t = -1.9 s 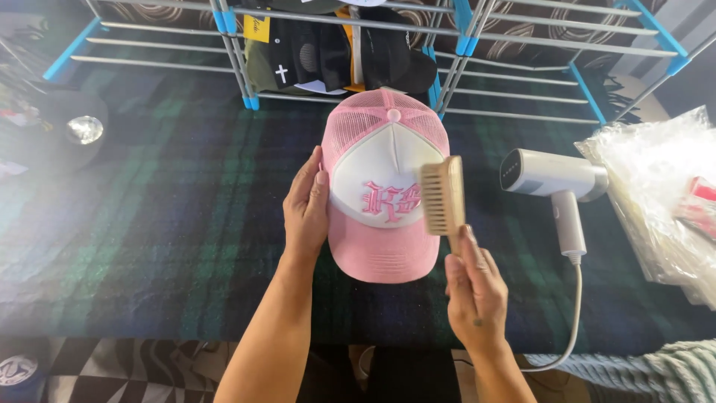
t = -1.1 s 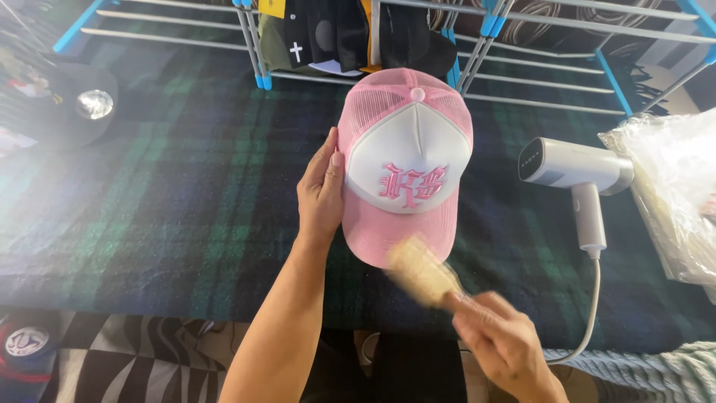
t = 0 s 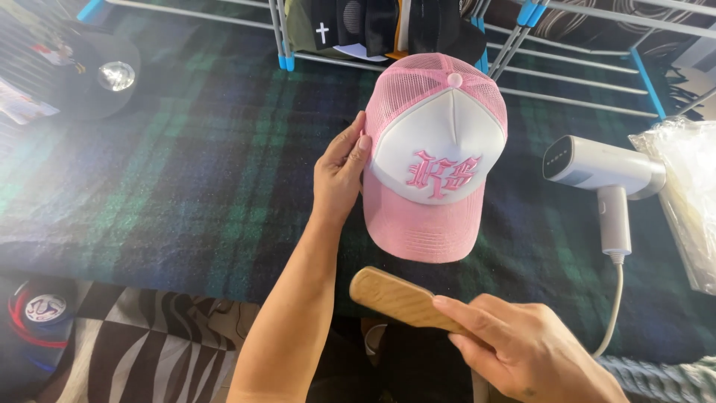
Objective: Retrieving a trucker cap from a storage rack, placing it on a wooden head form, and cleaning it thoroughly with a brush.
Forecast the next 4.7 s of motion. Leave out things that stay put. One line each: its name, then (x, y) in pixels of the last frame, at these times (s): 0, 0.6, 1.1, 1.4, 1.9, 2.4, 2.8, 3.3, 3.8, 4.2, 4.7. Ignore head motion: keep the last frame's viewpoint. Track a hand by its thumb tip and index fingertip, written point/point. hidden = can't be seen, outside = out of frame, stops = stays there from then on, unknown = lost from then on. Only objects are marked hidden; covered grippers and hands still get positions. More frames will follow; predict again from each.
wooden cleaning brush: (421, 307) (413, 235) (431, 210) (523, 92) (454, 165) (509, 108) (441, 226) (450, 191) (456, 181) (462, 221) (462, 246)
right hand: (462, 325)/(442, 291) (465, 262)/(451, 243) (476, 249)/(465, 227) (556, 148)/(550, 111) (505, 201)/(488, 165) (526, 174)/(525, 134) (485, 241)/(469, 221) (492, 221)/(487, 214) (496, 216)/(485, 208) (506, 233)/(501, 229) (502, 263)/(494, 243)

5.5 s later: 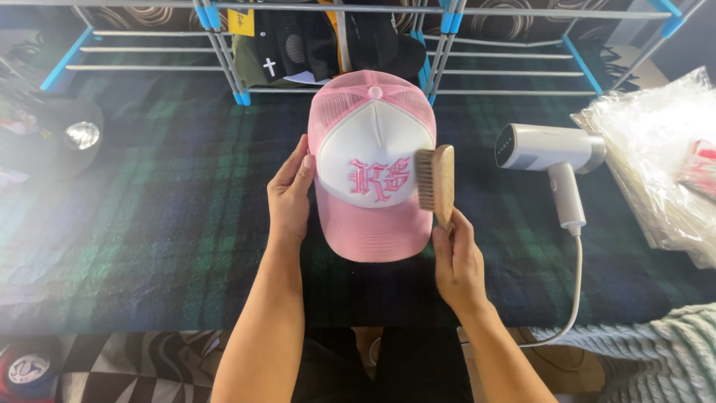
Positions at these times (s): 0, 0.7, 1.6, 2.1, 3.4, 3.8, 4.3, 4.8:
wooden cleaning brush: (441, 197) (453, 177) (404, 136) (445, 173) (451, 170) (451, 116) (385, 118) (345, 194)
left hand: (313, 159)/(306, 140) (312, 158)/(305, 140) (314, 159)/(306, 140) (314, 159)/(307, 140) (313, 160)/(305, 142) (312, 159)/(304, 141) (310, 161)/(306, 141) (258, 152)/(287, 141)
right hand: (440, 233)/(456, 211) (447, 214)/(443, 208) (442, 170)/(446, 136) (454, 192)/(448, 186) (459, 194)/(459, 180) (474, 125)/(469, 118) (414, 182)/(397, 144) (402, 228)/(355, 211)

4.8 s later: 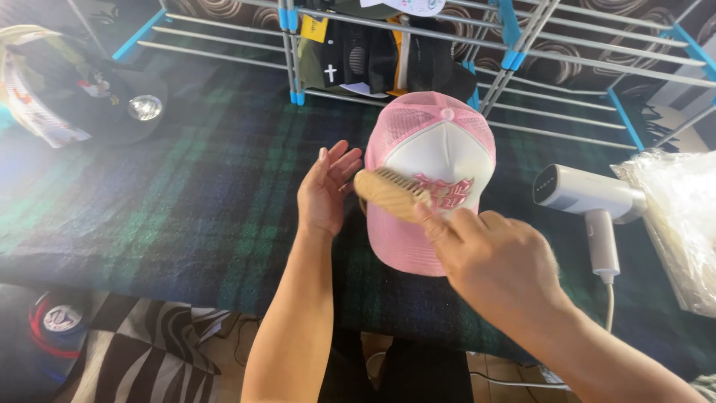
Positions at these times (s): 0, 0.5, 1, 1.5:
wooden cleaning brush: (405, 201) (379, 133) (389, 193) (395, 260)
left hand: (322, 149)/(346, 143) (301, 147)/(334, 138) (281, 152)/(319, 140) (293, 148)/(334, 138)
right hand: (454, 243)/(413, 218) (425, 173)/(411, 132) (437, 229)/(407, 206) (434, 281)/(413, 254)

